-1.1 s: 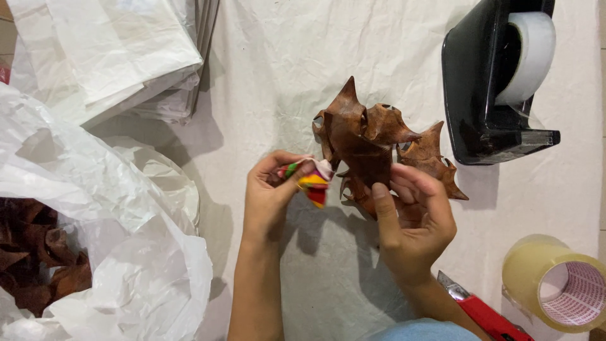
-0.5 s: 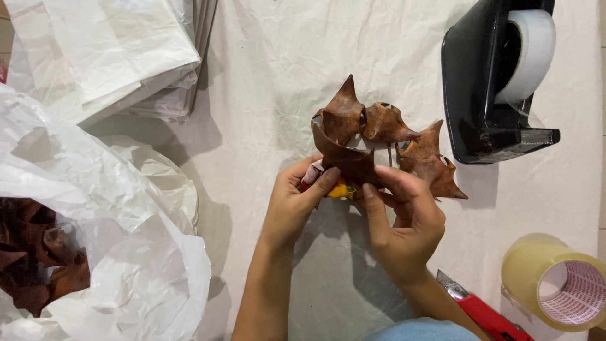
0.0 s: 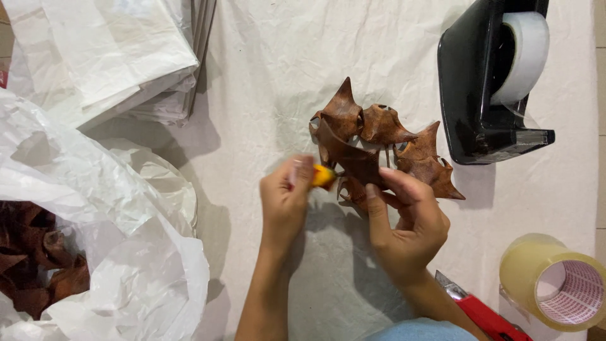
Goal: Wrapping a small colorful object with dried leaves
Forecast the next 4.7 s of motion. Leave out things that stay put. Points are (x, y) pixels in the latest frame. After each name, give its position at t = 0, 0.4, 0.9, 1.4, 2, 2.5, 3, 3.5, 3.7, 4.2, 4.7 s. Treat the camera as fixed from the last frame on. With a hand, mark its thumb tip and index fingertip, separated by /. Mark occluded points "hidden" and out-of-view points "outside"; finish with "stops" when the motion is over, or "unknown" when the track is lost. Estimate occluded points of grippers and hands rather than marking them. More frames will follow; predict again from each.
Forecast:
small colorful cloth: (320, 176) (342, 149) (379, 177) (346, 194) (365, 165) (389, 180) (393, 185) (431, 192) (436, 193) (430, 201) (424, 206)
dark brown pointed dried leaf: (348, 156) (349, 168) (340, 146) (328, 165) (338, 183) (328, 176) (336, 181) (354, 171) (355, 166) (360, 160) (360, 160)
left hand: (311, 158)/(325, 178) (316, 173)/(325, 146) (362, 195)/(376, 164) (315, 160)/(318, 150) (317, 173)/(317, 164) (298, 162)/(300, 156) (303, 188)/(313, 179) (316, 156)/(315, 145) (322, 155)/(320, 146) (301, 151)/(304, 154) (255, 172)/(238, 135)
right hand: (371, 188)/(388, 172) (360, 189)/(364, 171) (374, 191)/(395, 164) (361, 203)/(355, 183) (388, 188)/(369, 163) (365, 183)/(376, 182) (369, 187)/(366, 188) (404, 168)/(408, 193) (413, 166)/(413, 192) (447, 172)/(417, 201) (463, 182)/(411, 203)

